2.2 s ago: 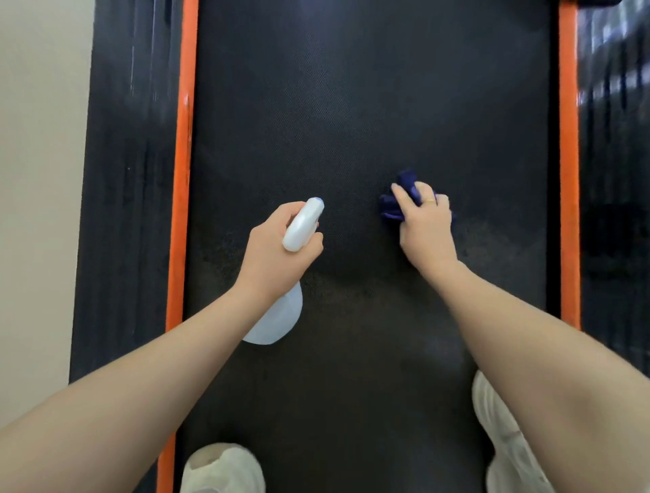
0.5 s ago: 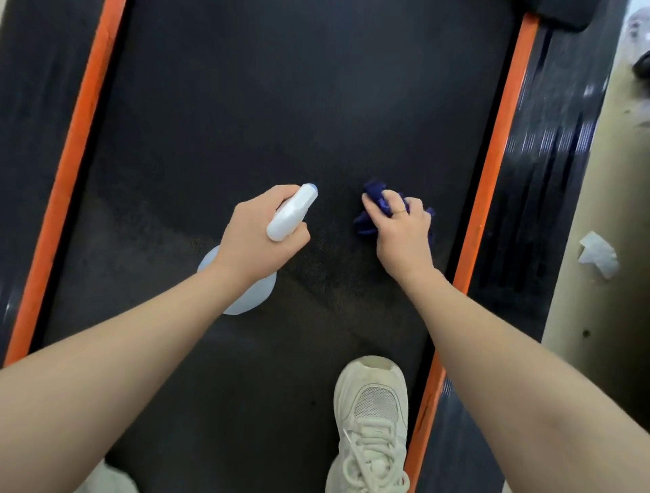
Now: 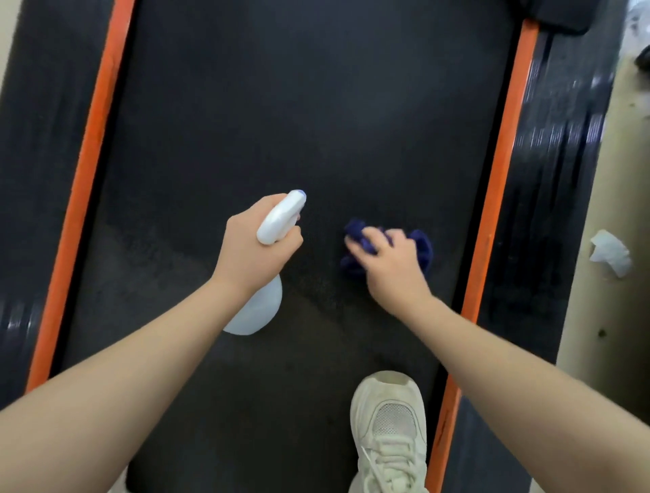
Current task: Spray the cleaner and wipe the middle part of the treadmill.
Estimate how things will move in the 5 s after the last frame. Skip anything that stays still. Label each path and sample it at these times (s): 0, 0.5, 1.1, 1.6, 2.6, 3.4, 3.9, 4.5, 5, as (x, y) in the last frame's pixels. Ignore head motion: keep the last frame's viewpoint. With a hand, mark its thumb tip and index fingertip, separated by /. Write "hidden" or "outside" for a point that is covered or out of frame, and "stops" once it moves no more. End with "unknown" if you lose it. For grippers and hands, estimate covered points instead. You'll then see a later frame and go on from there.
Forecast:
translucent spray bottle with white nozzle: (262, 291) (252, 288) (274, 298) (278, 291) (284, 292) (275, 294) (275, 289) (269, 290) (267, 295)
dark blue cleaning cloth: (380, 247) (338, 284) (398, 212) (407, 266) (419, 271) (361, 279) (383, 228) (374, 219) (407, 253)
left hand: (291, 229)/(298, 206) (271, 228)/(277, 203) (324, 256)/(334, 232) (338, 258)/(343, 236) (341, 256)/(347, 240) (315, 240)/(318, 223) (327, 240)/(328, 223) (313, 233)/(313, 216) (316, 236)/(315, 218)
right hand: (368, 263)/(351, 239) (326, 304)/(304, 295) (397, 223)/(384, 198) (406, 285)/(390, 256) (431, 278)/(420, 250) (367, 295)/(354, 272) (391, 246)/(383, 216) (366, 233)/(362, 206) (400, 268)/(402, 240)

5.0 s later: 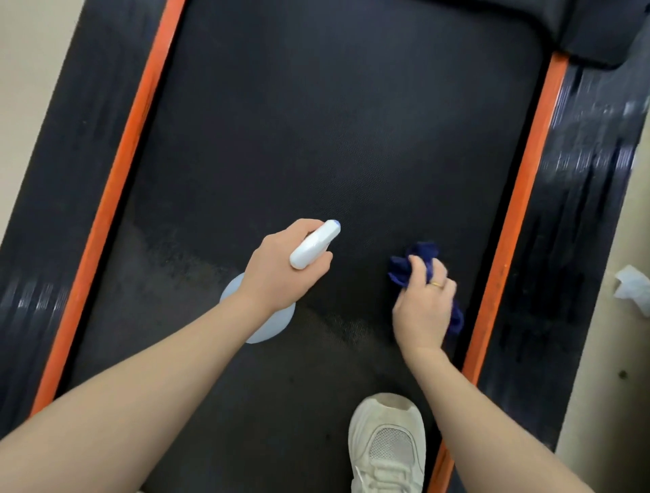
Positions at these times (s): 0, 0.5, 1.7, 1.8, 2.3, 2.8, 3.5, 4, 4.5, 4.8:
translucent spray bottle with white nozzle: (276, 307) (264, 294) (80, 397) (89, 406) (39, 357) (56, 344) (35, 340) (30, 340) (24, 341) (37, 341)
dark blue cleaning cloth: (418, 274) (427, 292) (232, 275) (249, 270) (179, 220) (157, 228) (151, 225) (157, 223) (141, 257) (166, 242)
left hand: (328, 253)/(328, 235) (306, 238)/(303, 215) (105, 323)/(111, 304) (129, 344)/(139, 311) (50, 289)/(50, 277) (62, 285)/(55, 275) (48, 287)/(49, 274) (33, 287)/(45, 274) (29, 287)/(40, 276) (47, 286)/(44, 277)
right hand: (410, 289)/(414, 261) (401, 321)/(415, 288) (232, 286)/(226, 266) (247, 282)/(243, 259) (176, 224)/(180, 193) (153, 246)/(151, 220) (157, 240)/(151, 223) (152, 239)/(153, 217) (144, 281)/(136, 254) (171, 268)/(165, 239)

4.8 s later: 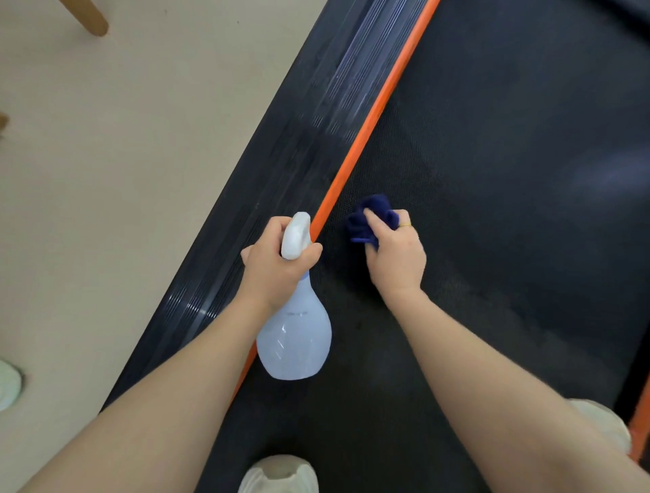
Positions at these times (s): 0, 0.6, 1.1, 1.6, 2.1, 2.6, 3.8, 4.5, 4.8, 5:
translucent spray bottle with white nozzle: (297, 302) (298, 303) (299, 301) (296, 301) (296, 304) (300, 304) (352, 345) (362, 355) (360, 356) (354, 346)
dark blue cleaning cloth: (370, 220) (391, 257) (342, 249) (327, 266) (374, 226) (410, 234) (429, 298) (429, 297) (407, 267) (457, 303)
left hand: (318, 245)/(305, 234) (319, 243)/(305, 228) (319, 245)/(305, 228) (316, 247)/(306, 231) (314, 246)/(304, 233) (321, 243)/(306, 230) (419, 293)/(402, 270) (412, 308)/(402, 275) (403, 307)/(391, 267) (404, 299)/(397, 273)
right hand: (367, 246)/(369, 216) (384, 285)/(384, 250) (347, 266)/(334, 233) (341, 290)/(322, 267) (384, 248)/(370, 217) (412, 253)/(404, 220) (446, 321)/(425, 294) (424, 311)/(411, 288) (404, 282)/(392, 257) (464, 320)/(448, 297)

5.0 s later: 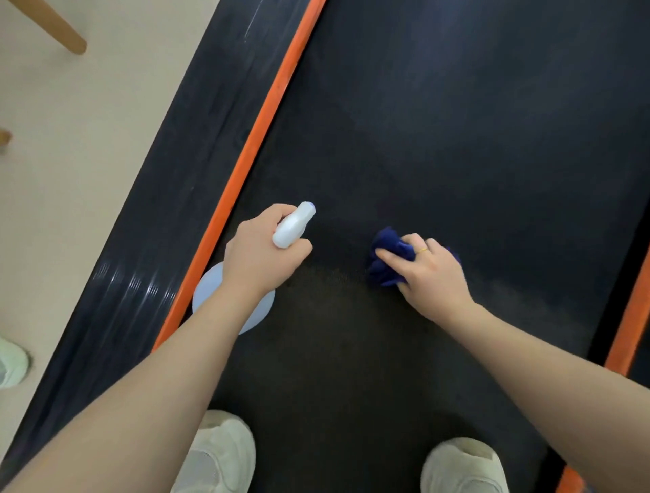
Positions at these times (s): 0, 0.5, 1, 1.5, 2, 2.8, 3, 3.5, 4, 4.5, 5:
translucent spray bottle with white nozzle: (254, 290) (253, 285) (246, 288) (337, 359) (448, 422) (364, 324) (369, 335) (363, 332) (365, 320) (373, 332) (371, 340)
dark blue cleaning cloth: (394, 257) (433, 248) (453, 252) (588, 304) outside (449, 246) (431, 267) (415, 299) (460, 251) (479, 257) (471, 318)
left hand: (302, 241)/(303, 219) (316, 250)/(316, 224) (323, 264)/(327, 237) (405, 323)/(409, 317) (534, 413)/(532, 389) (393, 268)/(398, 261) (412, 287)/(410, 261) (412, 292)/(409, 262) (406, 273)/(406, 251) (421, 280)/(426, 259) (417, 285)/(421, 268)
right hand: (403, 274)/(384, 251) (440, 274)/(427, 243) (453, 279)/(451, 243) (579, 290)/(564, 260) outside (453, 265)/(436, 235) (418, 289)/(411, 254) (414, 327)/(390, 299) (458, 275)/(441, 241) (480, 282)/(460, 247) (478, 335)/(455, 303)

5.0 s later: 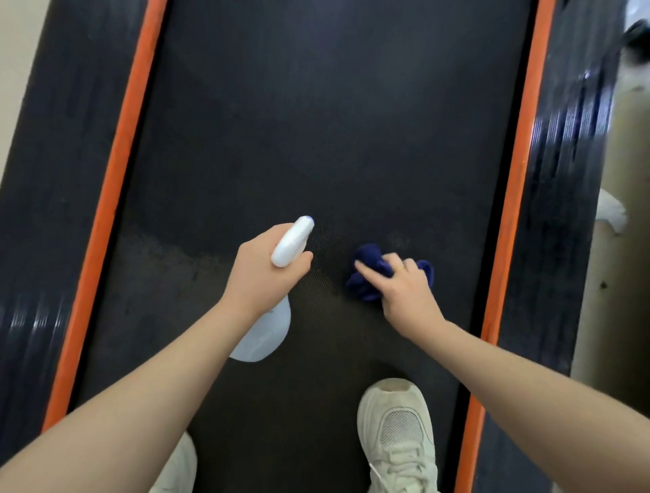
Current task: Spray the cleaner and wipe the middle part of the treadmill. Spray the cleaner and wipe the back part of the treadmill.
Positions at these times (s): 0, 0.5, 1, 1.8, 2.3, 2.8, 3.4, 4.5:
translucent spray bottle with white nozzle: (269, 311) (276, 315) (327, 276) (342, 282) (341, 280) (353, 278) (303, 278) (81, 328)
dark blue cleaning cloth: (378, 272) (396, 286) (398, 273) (407, 284) (438, 253) (465, 240) (383, 263) (184, 205)
left hand: (304, 250)/(306, 234) (325, 253)/(314, 251) (371, 220)/(359, 219) (394, 236)/(390, 239) (393, 233)/(390, 231) (413, 239)/(413, 235) (334, 230)/(341, 221) (76, 260)/(85, 255)
right hand: (386, 287)/(362, 262) (407, 304)/(380, 283) (411, 290)/(383, 270) (412, 307)/(392, 284) (440, 282)/(440, 246) (463, 268)/(476, 233) (383, 285)/(372, 252) (177, 219)/(164, 200)

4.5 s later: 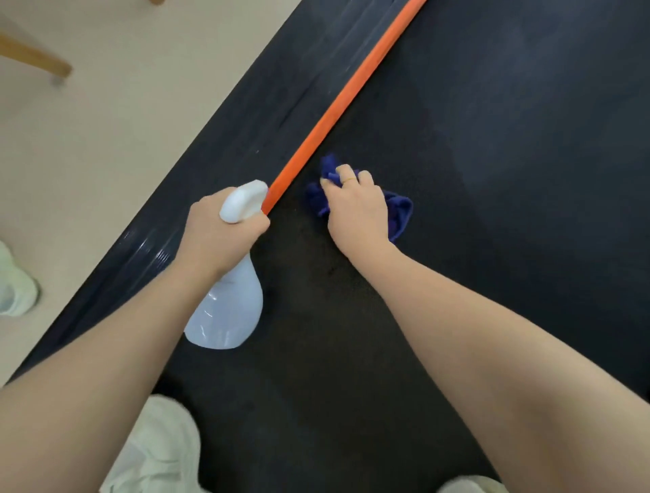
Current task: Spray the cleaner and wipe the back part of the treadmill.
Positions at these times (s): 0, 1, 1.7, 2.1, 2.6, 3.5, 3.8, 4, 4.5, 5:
translucent spray bottle with white nozzle: (232, 278) (188, 231) (106, 251) (121, 245) (102, 288) (227, 336) (198, 291) (201, 286) stops
dark blue cleaning cloth: (347, 197) (324, 142) (216, 219) (278, 102) (224, 246) (412, 261) (302, 270) (303, 228) (294, 209) (299, 211)
left hand: (261, 215)/(258, 210) (221, 162)/(246, 152) (122, 180)/(149, 187) (133, 174)/(155, 179) (136, 221)/(157, 216) (277, 273)/(277, 269) (223, 229)/(218, 234) (214, 229)/(211, 232) (216, 228)/(222, 228) (216, 230)/(221, 230)
right hand: (336, 209)/(331, 185) (320, 144)/(326, 114) (188, 245)/(174, 233) (277, 118)/(264, 86) (241, 263)/(216, 246) (407, 265)/(417, 239) (293, 295)/(280, 252) (317, 241)/(302, 222) (302, 226)/(301, 207) (294, 234)/(295, 218)

